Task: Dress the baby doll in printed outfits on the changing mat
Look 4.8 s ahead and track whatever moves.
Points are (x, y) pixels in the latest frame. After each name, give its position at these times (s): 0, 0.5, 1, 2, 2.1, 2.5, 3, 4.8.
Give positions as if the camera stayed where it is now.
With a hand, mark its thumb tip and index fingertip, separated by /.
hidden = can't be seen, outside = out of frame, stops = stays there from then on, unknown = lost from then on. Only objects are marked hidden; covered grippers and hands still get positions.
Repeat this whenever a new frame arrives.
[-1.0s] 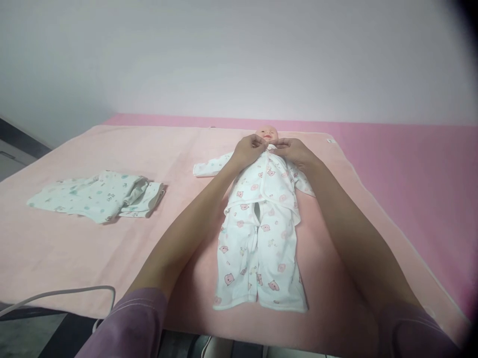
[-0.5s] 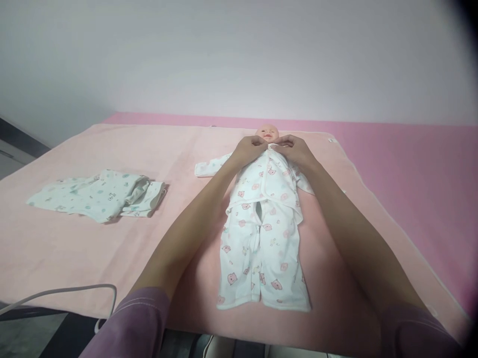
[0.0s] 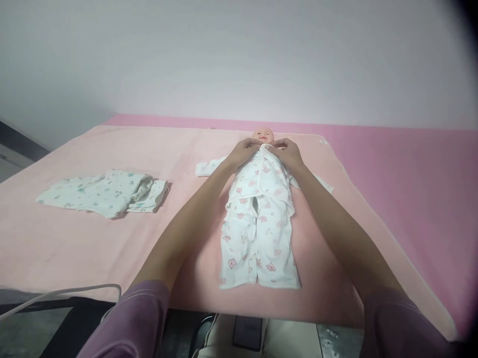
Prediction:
black smartphone: (247, 333) (247, 333) (247, 333) (247, 333) (247, 333) (247, 333) (247, 333) (257, 326)
white baby shirt with pink print: (261, 174) (259, 170) (262, 169) (266, 165) (265, 169) stops
white baby pants with pink print: (257, 242) (257, 242) (257, 242) (257, 242) (257, 242) (258, 235) (254, 235) (260, 221)
left hand: (260, 148)/(262, 146) (267, 151)/(259, 150) (263, 151)/(260, 151) (262, 156)/(265, 151) (256, 166)/(259, 153) (254, 253)/(235, 244) (240, 262)/(222, 223) (243, 308)/(253, 293)
right hand: (266, 147)/(274, 146) (264, 174)/(263, 161) (262, 191)/(253, 189) (262, 196)/(255, 194) (268, 208)/(260, 199) (262, 259)/(286, 258) (278, 280)/(287, 259) (265, 316)/(261, 295)

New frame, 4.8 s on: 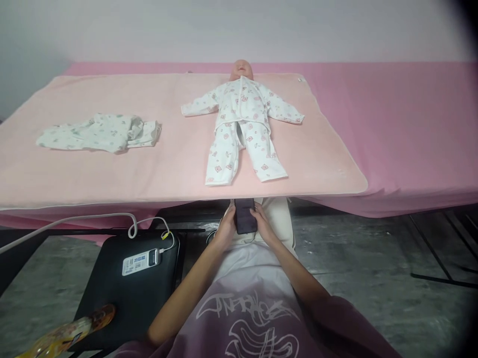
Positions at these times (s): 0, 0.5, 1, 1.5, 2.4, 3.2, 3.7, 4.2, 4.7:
left hand: (234, 204)/(242, 202) (238, 215)/(236, 203) (241, 217)/(235, 202) (241, 217)/(235, 202) (239, 217)/(236, 203) (237, 213)/(238, 202) (241, 216)/(238, 202) (240, 217)/(237, 203) (238, 213)/(239, 202)
right hand: (251, 209)/(248, 203) (248, 217)/(249, 202) (245, 218)/(250, 202) (249, 216)/(251, 202) stops

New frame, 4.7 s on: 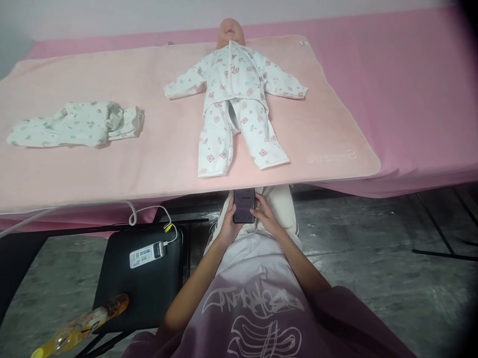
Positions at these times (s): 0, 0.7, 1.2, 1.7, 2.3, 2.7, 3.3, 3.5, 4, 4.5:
left hand: (237, 204)/(237, 192) (235, 202)/(238, 191) (236, 203)/(238, 192) (236, 203)/(237, 193) (240, 208)/(237, 193) (242, 209)/(237, 193) (241, 209)/(237, 193) (241, 207)/(236, 193) (240, 208)/(237, 193) (246, 213)/(236, 194)

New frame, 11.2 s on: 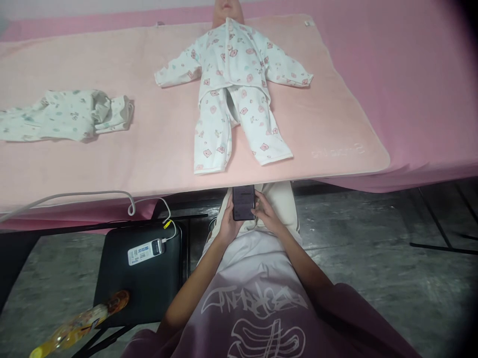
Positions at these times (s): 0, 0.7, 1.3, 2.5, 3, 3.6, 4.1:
right hand: (251, 208)/(250, 190) (246, 203)/(250, 189) (244, 205)/(250, 189) (252, 208)/(250, 190) (251, 206)/(250, 190) (246, 206)/(249, 190) (251, 196)/(247, 189)

